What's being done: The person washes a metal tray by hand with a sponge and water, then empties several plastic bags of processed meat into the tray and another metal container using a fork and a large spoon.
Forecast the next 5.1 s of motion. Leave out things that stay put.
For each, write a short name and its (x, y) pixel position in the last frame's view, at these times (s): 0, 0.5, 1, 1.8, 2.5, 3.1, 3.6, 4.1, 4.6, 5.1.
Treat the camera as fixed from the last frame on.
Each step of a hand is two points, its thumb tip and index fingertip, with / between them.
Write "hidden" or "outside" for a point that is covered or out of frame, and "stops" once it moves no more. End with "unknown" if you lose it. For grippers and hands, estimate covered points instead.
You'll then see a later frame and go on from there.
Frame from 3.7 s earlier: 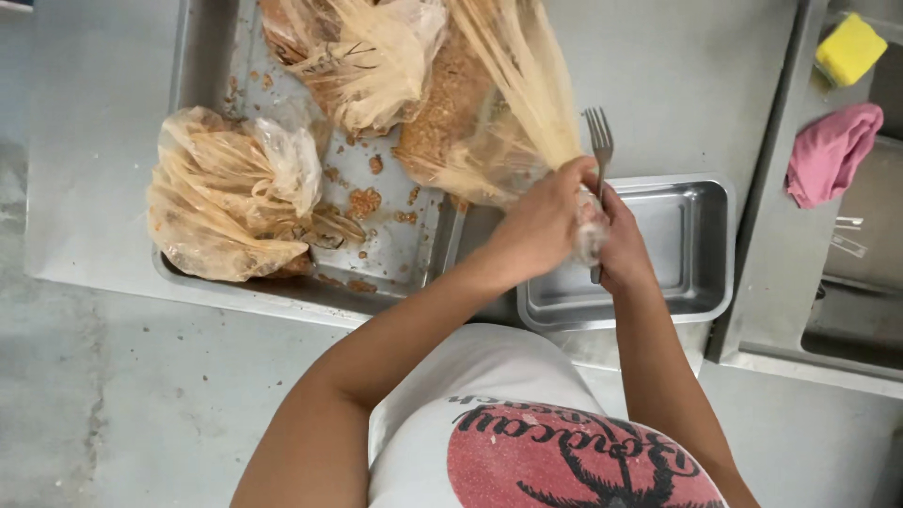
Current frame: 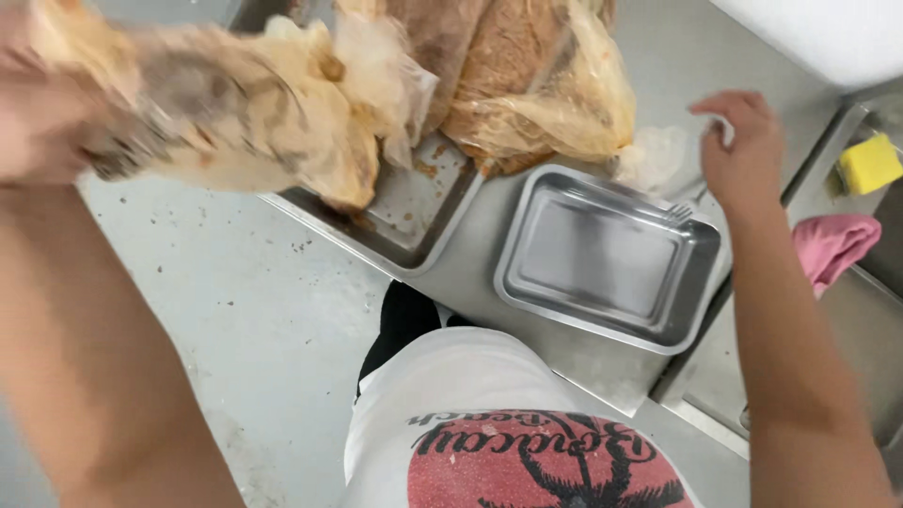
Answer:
nearly empty stained plastic bag with black writing: hidden (88, 105) (249, 59) (404, 149) (359, 173) (395, 190) (372, 175) (370, 174) (388, 177) (540, 188)
lump of ground meat: hidden hidden hidden hidden hidden (400, 227) (395, 221) (391, 216) (440, 232) (500, 251)
right hand: (716, 130)/(688, 112) (288, 72)/(273, 60) (499, 28)/outside (549, 195)/(555, 176) (447, 236)/(443, 207) (451, 204)/(466, 142) (414, 144)/(437, 127) (387, 224)/(398, 173) (412, 175)/(414, 153) (574, 225)/(581, 208)

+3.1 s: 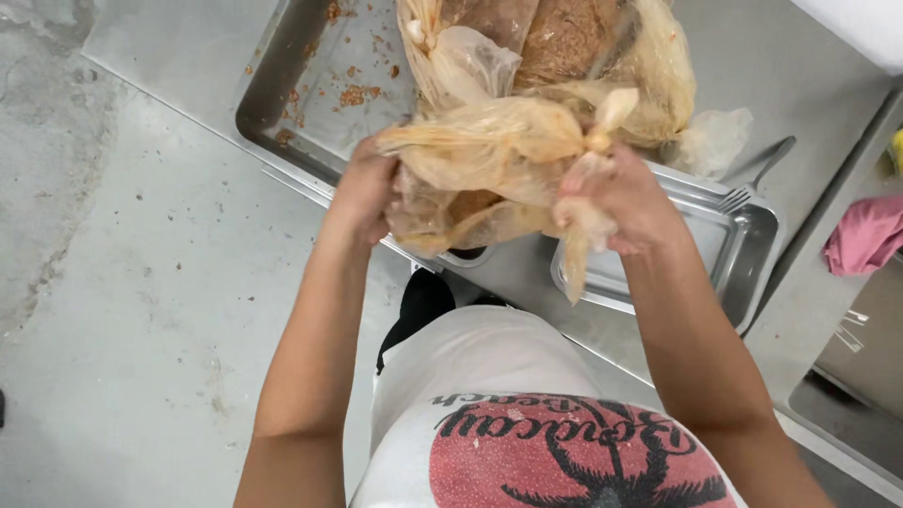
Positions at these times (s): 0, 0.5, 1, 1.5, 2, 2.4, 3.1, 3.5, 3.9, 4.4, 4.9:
nearly empty stained plastic bag with black writing: (487, 169) (473, 153) (451, 155) (474, 158) (633, 163) (787, 205) (882, 245) (883, 267) (876, 252) (884, 253) (856, 248)
lump of ground meat: (474, 209) (464, 204) (456, 200) (506, 215) (565, 232) (654, 237) (751, 278) (747, 282) (746, 278) (743, 279) (707, 268)
left hand: (428, 159)/(441, 140) (471, 227)/(414, 111) (458, 151)/(460, 135) (474, 232)/(440, 164) (618, 138)/(617, 122) (802, 189)/(821, 184) (870, 232)/(879, 222) (819, 274)/(850, 239) (842, 241)/(872, 234) (826, 262)/(855, 252) (827, 267)/(853, 255)
right hand: (547, 182)/(553, 118) (501, 121)/(515, 105) (463, 206)/(468, 154) (492, 155)/(490, 132) (673, 201)/(678, 183) (759, 251)/(757, 245) (854, 289)/(899, 259) (871, 277)/(881, 265) (870, 283)/(892, 268) (850, 255)/(886, 235) (839, 290)/(841, 295)

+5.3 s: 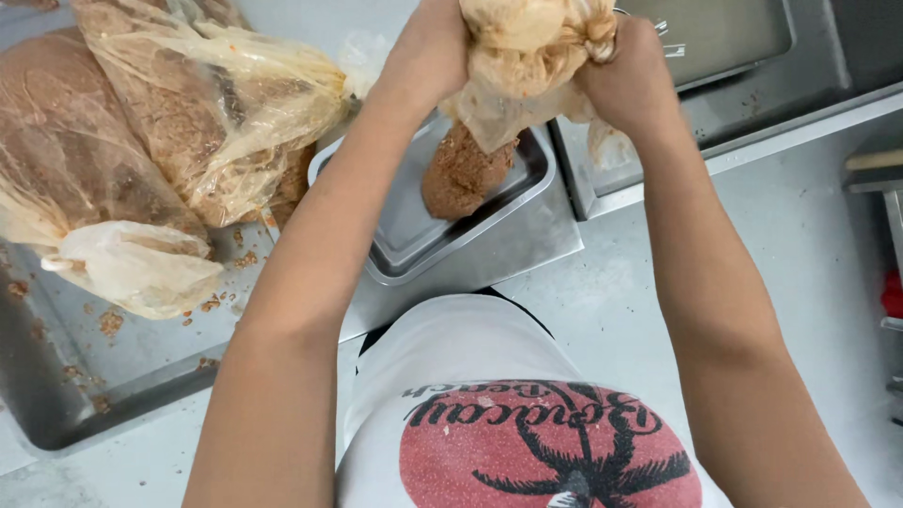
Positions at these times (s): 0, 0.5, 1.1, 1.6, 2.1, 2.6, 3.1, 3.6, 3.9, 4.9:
nearly empty stained plastic bag with black writing: (529, 59) (534, 60) (500, 108) (508, 102) (495, 117) (476, 130) (453, 140) (520, 53) (511, 30) (235, 327)
full bag of meat with white knotted top and black writing: (85, 169) (85, 169) (85, 169) (85, 169) (85, 169) (85, 169) (85, 169) (85, 169) (85, 169) (50, 207)
left hand: (494, 89)/(500, 58) (509, 77)/(515, 43) (464, 105)/(468, 108) (469, 92)/(464, 85) (450, 134)/(459, 105) (440, 113)/(443, 115) (428, 95)/(416, 93) (464, 95)/(455, 36) (519, 141)/(523, 91) outside
right hand: (585, 75)/(591, 65) (559, 118)/(559, 76) (524, 154)/(537, 135) (538, 126)/(524, 109) (531, 132)/(515, 126) (504, 178)/(503, 156) (510, 167)/(510, 160) (540, 67)/(547, 39) (499, 62)/(541, 16) (125, 298)/(114, 245)

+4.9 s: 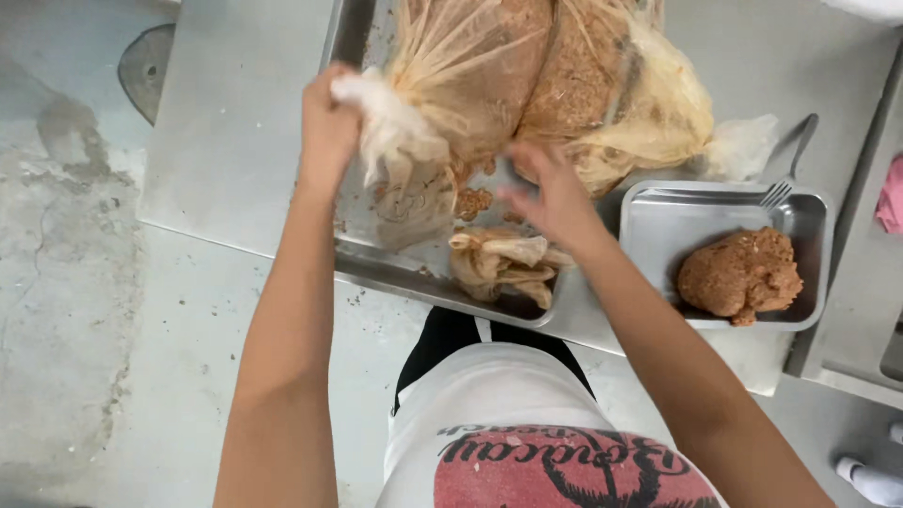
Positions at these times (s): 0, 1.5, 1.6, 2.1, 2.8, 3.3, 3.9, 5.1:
full bag of meat with white knotted top and black writing: (451, 85) (528, 58) (526, 55) (510, 54) (496, 16) (471, 67) (404, 97) (432, 131)
left hand: (355, 107)/(366, 93) outside outside/(505, 4) outside/(416, 34) outside (378, 104)/(375, 107) (419, 192)/(411, 170) (430, 166)/(380, 95)
right hand: (490, 195)/(504, 149) (579, 30)/(597, 33) (595, 36)/(606, 33) (622, 7)/(609, 14) outside outside (451, 174)/(422, 184) (547, 0)/outside

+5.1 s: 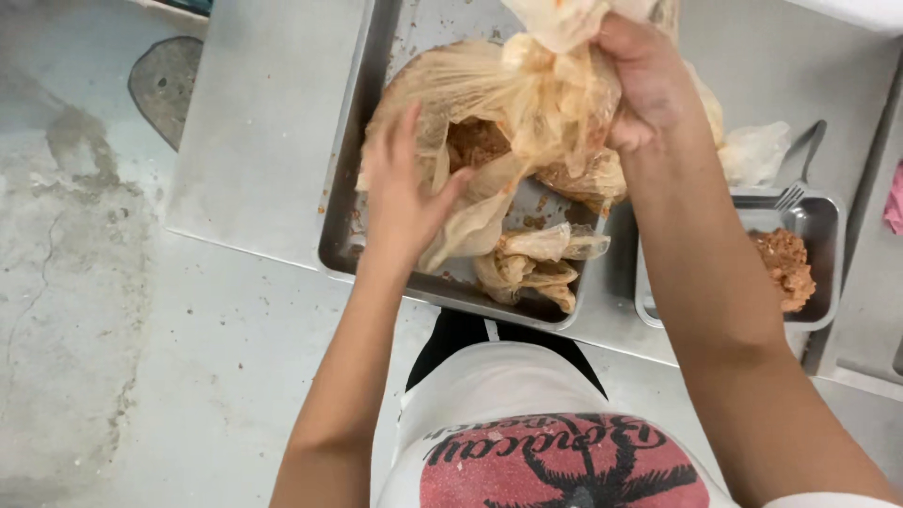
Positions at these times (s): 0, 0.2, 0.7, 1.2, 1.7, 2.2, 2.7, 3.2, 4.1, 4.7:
full bag of meat with white knotted top and black writing: (480, 134) (497, 131) (478, 143) (461, 147) (504, 161) (477, 170) (489, 182) stops
left hand: (468, 168)/(419, 100) (487, 111)/(475, 60) (442, 78)/(450, 96) (395, 113)/(398, 115) (455, 112)/(467, 120) (414, 177)/(410, 143) unknown
right hand: (588, 10)/(577, 8) (634, 29)/(625, 19) (459, 129)/(493, 58) (531, 37)/(510, 38) (615, 47)/(597, 53) (582, 147)/(578, 141) (683, 251)/(672, 238) (800, 320)/(797, 313) outside (854, 283)/(860, 273)

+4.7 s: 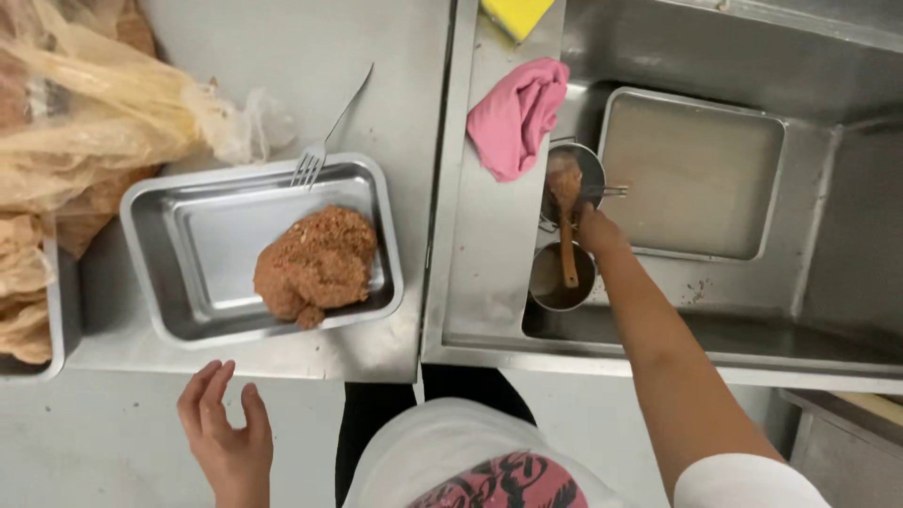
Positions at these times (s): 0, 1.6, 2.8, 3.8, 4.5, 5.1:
full bag of meat with white knotted top and black writing: (17, 254) (17, 254) outside outside outside outside
large metal spoon: hidden (441, 264) outside (308, 287) (258, 315) (314, 265)
scoop-sized lump of ground meat: hidden outside outside (295, 236) (307, 233) (307, 233)
left hand: (240, 386)/(226, 367) outside outside outside (130, 323)/(106, 271) (204, 299)/(173, 247)
right hand: (575, 228)/(585, 215) (435, 314)/(443, 278) outside (317, 323)/(315, 287) (301, 349)/(281, 337) (366, 291)/(333, 281)

